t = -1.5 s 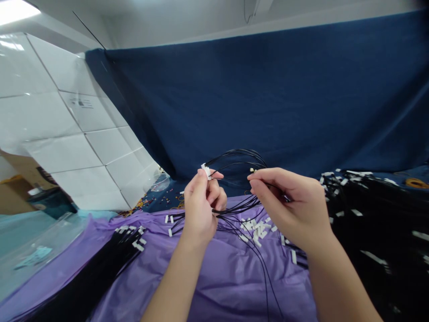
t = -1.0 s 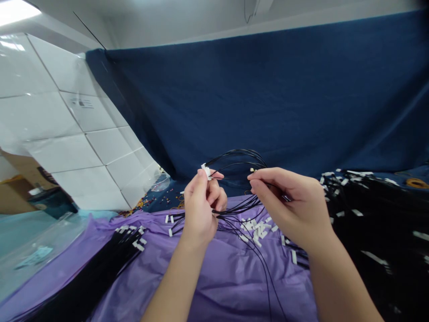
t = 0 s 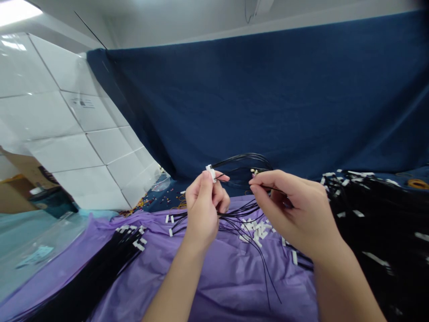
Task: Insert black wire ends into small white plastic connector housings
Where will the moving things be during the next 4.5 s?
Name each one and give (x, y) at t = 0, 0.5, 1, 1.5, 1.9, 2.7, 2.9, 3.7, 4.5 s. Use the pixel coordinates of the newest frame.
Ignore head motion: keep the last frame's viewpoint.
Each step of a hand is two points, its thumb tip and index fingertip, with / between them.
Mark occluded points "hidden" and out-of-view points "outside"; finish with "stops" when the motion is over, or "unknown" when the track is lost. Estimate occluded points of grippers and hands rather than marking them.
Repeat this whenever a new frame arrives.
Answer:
black wire harness with white connectors: (228, 167) (231, 168) (232, 172) (232, 172) (232, 172) (230, 174) (231, 173) (235, 174) (208, 167)
left hand: (211, 166)/(226, 179) (219, 169)/(232, 180) (220, 171)/(234, 182) (221, 172)/(233, 184) (221, 173)/(234, 184) (218, 169)/(232, 185) (222, 170)/(233, 184) (228, 171)/(237, 188) (185, 163)/(197, 167)
right hand: (257, 190)/(254, 192) (251, 187)/(245, 184) (242, 189)/(238, 187) (244, 187)/(238, 189) (241, 188)/(235, 192) (236, 191)/(233, 195) (236, 192)/(234, 192) (237, 191)/(234, 194) (229, 209)/(225, 213)

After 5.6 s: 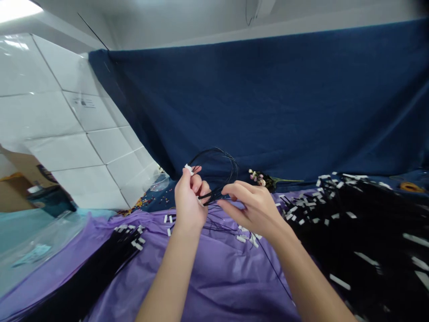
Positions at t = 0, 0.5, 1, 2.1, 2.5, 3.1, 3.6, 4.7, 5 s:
black wire harness with white connectors: (209, 170) (210, 171) (227, 172) (233, 178) (236, 181) (221, 171) (208, 169) (203, 171) (201, 174)
left hand: (188, 164)/(199, 169) (189, 164)/(201, 171) (211, 170)/(224, 177) (219, 177)/(236, 183) (223, 182)/(240, 187) (195, 164)/(211, 172) (185, 168)/(195, 170) (190, 173)/(193, 172) (189, 175)/(193, 175)
right hand: (219, 204)/(222, 198) (314, 152)/(298, 159) (241, 189)/(243, 189) (239, 188)/(242, 198) (239, 189)/(241, 200) (248, 185)/(250, 194) (233, 198)/(228, 216) (285, 157)/(267, 167) (332, 172)/(293, 198)

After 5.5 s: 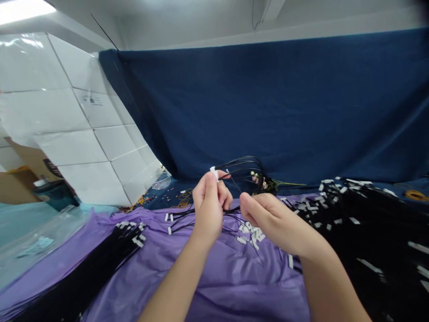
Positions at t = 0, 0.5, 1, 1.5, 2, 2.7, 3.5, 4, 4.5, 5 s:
black wire harness with white connectors: (233, 172) (234, 174) (237, 174) (240, 175) (243, 177) (241, 177) (248, 187) (233, 174) (195, 165) (199, 171)
left hand: (212, 169)/(227, 176) (213, 171)/(230, 178) (216, 171)/(232, 180) (222, 171)/(234, 181) (227, 171)/(238, 184) (225, 171)/(237, 183) (235, 179)/(247, 191) (215, 166)/(228, 174) (163, 168)/(176, 171) (177, 168)/(183, 172)
right hand: (238, 196)/(260, 222) (236, 205)/(261, 230) (238, 204)/(262, 230) (246, 198)/(271, 220) (241, 210)/(273, 226) (244, 193)/(262, 216) (241, 196)/(250, 221) (242, 190)/(244, 200) (214, 214)/(216, 204) (319, 158)/(295, 171)

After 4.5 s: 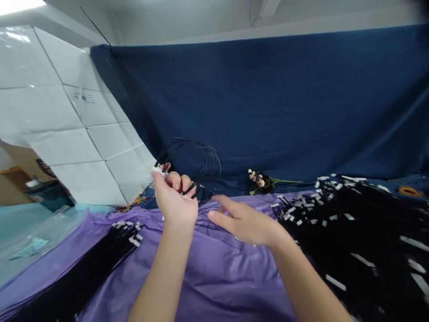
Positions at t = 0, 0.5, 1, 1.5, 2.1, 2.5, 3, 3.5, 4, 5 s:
black wire harness with white connectors: (189, 164) (192, 169) (225, 172) (232, 179) stops
left hand: (156, 167)/(170, 170) (170, 167)/(177, 171) (206, 165)/(218, 177) (215, 174)/(227, 185) (215, 174)/(227, 187) (215, 177)/(230, 187) (213, 178)/(229, 186) (213, 179)/(230, 188) (212, 179)/(230, 189) (213, 178)/(229, 183)
right hand: (208, 213)/(211, 203) (312, 155)/(289, 168) (237, 191)/(249, 226) (225, 197)/(238, 230) (225, 197)/(239, 231) (228, 191)/(242, 234) (228, 190)/(243, 234) (226, 191)/(241, 235) (224, 190)/(236, 231) (230, 186)/(243, 224)

